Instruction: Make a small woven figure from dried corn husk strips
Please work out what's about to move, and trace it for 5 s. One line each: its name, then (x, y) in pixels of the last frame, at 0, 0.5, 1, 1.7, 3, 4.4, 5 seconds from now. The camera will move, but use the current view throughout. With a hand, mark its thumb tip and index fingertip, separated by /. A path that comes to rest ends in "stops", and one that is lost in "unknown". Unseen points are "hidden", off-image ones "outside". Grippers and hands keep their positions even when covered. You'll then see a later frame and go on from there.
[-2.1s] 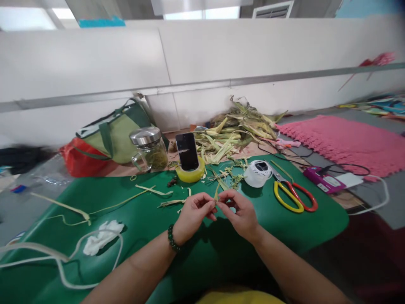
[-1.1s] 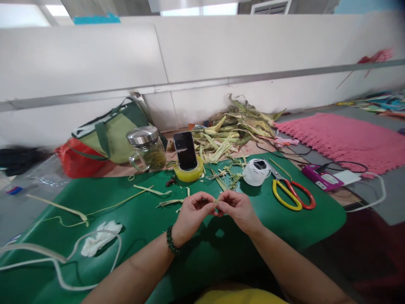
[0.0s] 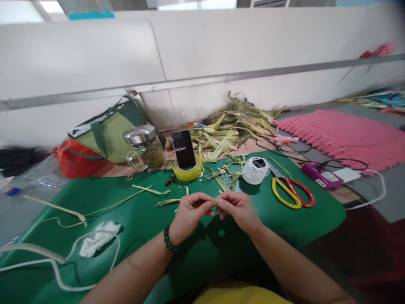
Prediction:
scissors with yellow and red handles: (284, 184) (284, 184) (284, 184) (284, 184) (284, 184) (280, 180) (357, 209)
small folded corn husk strip: (214, 201) (213, 201) (215, 202) (213, 202) (213, 202) (203, 190) (206, 191)
left hand: (219, 202)/(215, 204) (219, 203)/(216, 207) (216, 204)/(217, 211) (219, 206)/(217, 212) (216, 204)/(209, 196) (206, 191)/(201, 183) (208, 193)/(202, 184)
right hand: (215, 201)/(217, 207) (214, 203)/(213, 204) (219, 199)/(212, 204) (214, 204)/(216, 208) (214, 203)/(212, 209) (280, 186)/(279, 181) (328, 203)/(329, 191)

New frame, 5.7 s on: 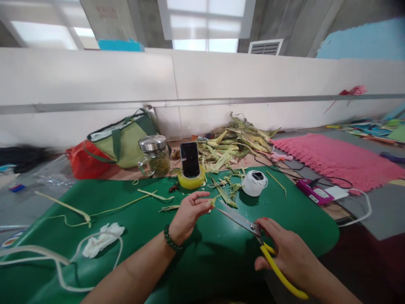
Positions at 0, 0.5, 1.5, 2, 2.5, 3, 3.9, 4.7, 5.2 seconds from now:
scissors with yellow and red handles: (259, 236) (254, 234) (236, 216) (240, 214) (229, 221) (245, 228) (240, 224) (262, 218) (238, 219)
small folded corn husk strip: (213, 201) (215, 204) (219, 213) (218, 210) (202, 211) (214, 207) (204, 200) (209, 200) (220, 212)
left hand: (214, 203)/(209, 196) (217, 206)/(212, 198) (220, 211)/(216, 207) (219, 210)/(214, 209) (219, 219)/(216, 214) (214, 208)/(207, 206) (206, 200)/(198, 198) (210, 200)/(201, 198) (222, 214)/(214, 207)
right hand: (251, 262)/(254, 227) (247, 250)/(252, 219) (222, 214)/(225, 210) (223, 213)/(227, 205) (225, 223)/(221, 215) (227, 249)/(230, 216) (224, 245)/(235, 216) (244, 214)/(248, 210) (224, 215)/(225, 210)

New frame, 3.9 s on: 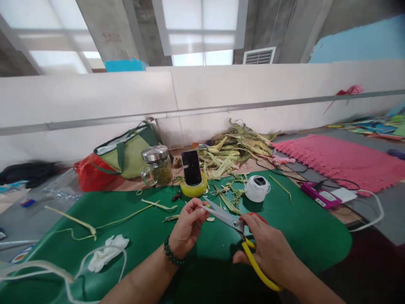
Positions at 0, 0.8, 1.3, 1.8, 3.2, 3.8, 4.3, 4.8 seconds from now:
scissors with yellow and red handles: (244, 232) (266, 226) (239, 227) (242, 224) (239, 232) (248, 218) (261, 231) (253, 238)
small folded corn husk strip: (207, 208) (211, 208) (223, 220) (222, 219) (226, 230) (226, 225) (216, 212) (217, 214)
left hand: (209, 208)/(201, 206) (212, 208)/(204, 206) (226, 223)/(218, 215) (225, 221)/(216, 204) (226, 236)/(218, 201) (229, 223)/(225, 224) (221, 212)/(216, 214) (220, 216)/(218, 213)
right hand: (230, 256)/(239, 223) (248, 222)/(252, 217) (228, 224)/(228, 218) (228, 218)/(230, 213) (227, 229)/(229, 225) (225, 218)/(232, 220) (255, 249)/(240, 222) (240, 258)/(249, 234)

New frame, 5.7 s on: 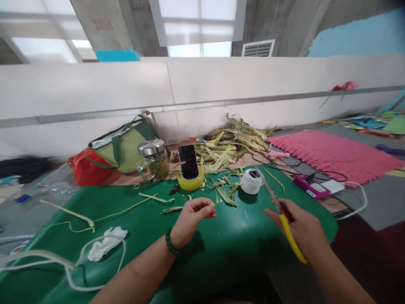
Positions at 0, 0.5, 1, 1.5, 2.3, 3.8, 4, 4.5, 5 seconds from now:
scissors with yellow and red handles: (282, 215) (283, 199) (290, 204) stops
small folded corn husk strip: (213, 206) (213, 206) (214, 207) (217, 211) (220, 201) hidden hidden hidden hidden
cross-shaped corn husk figure: (179, 208) (179, 208) (179, 208) (179, 208) (198, 211) (209, 192) (206, 191) stops
left hand: (217, 206)/(215, 208) (217, 207)/(214, 211) (214, 208)/(214, 209) (214, 217)/(216, 217) (194, 211)/(191, 212) (211, 199)/(210, 198) (209, 198)/(208, 196) (209, 198)/(208, 199) (208, 194)/(208, 200)
right hand: (265, 208)/(271, 207) (287, 203)/(286, 201) (215, 208)/(211, 208) (214, 216)/(219, 214) (220, 201)/(220, 199) (211, 190)/(211, 187) (211, 192)/(205, 193) (211, 194)/(206, 198) (208, 195)/(206, 194)

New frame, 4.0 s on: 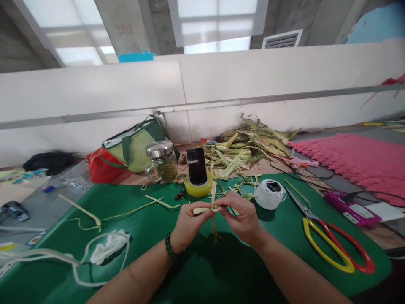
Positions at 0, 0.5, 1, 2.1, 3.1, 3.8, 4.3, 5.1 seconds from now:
cross-shaped corn husk figure: (213, 209) (208, 211) (210, 210) (214, 220) (205, 218) (206, 218) (207, 218) (210, 215)
left hand: (217, 212)/(216, 209) (216, 212)/(216, 212) (215, 207)/(216, 213) (219, 214)/(215, 220) (213, 208)/(210, 214) (216, 208)/(213, 212) (210, 213)/(209, 216) (214, 206)/(213, 210)
right hand: (219, 206)/(212, 206) (218, 207)/(213, 211) (215, 207)/(213, 206) (216, 220)/(212, 211) (215, 214)/(210, 213) (213, 208)/(214, 215) (212, 215)/(208, 203) (214, 207)/(214, 212)

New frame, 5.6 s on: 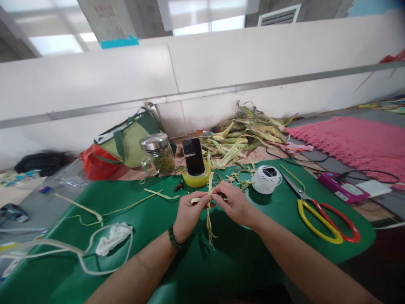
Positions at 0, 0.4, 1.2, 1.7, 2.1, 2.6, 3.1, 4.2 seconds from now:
cross-shaped corn husk figure: (209, 201) (206, 203) (208, 207) (210, 209) (212, 208) (212, 210) (214, 204) (214, 209)
left hand: (214, 195)/(214, 198) (215, 198)/(210, 202) (213, 197)/(212, 202) (219, 204)/(213, 209) (220, 204)/(216, 209) (222, 205)/(215, 209) (223, 204)/(217, 204) (220, 204)/(220, 211)
right hand: (213, 194)/(215, 203) (211, 198)/(215, 205) (214, 206)/(209, 175) (212, 212)/(206, 189) (214, 211)/(216, 205) (215, 210)/(215, 207) (217, 197)/(218, 203) (217, 209)/(216, 209)

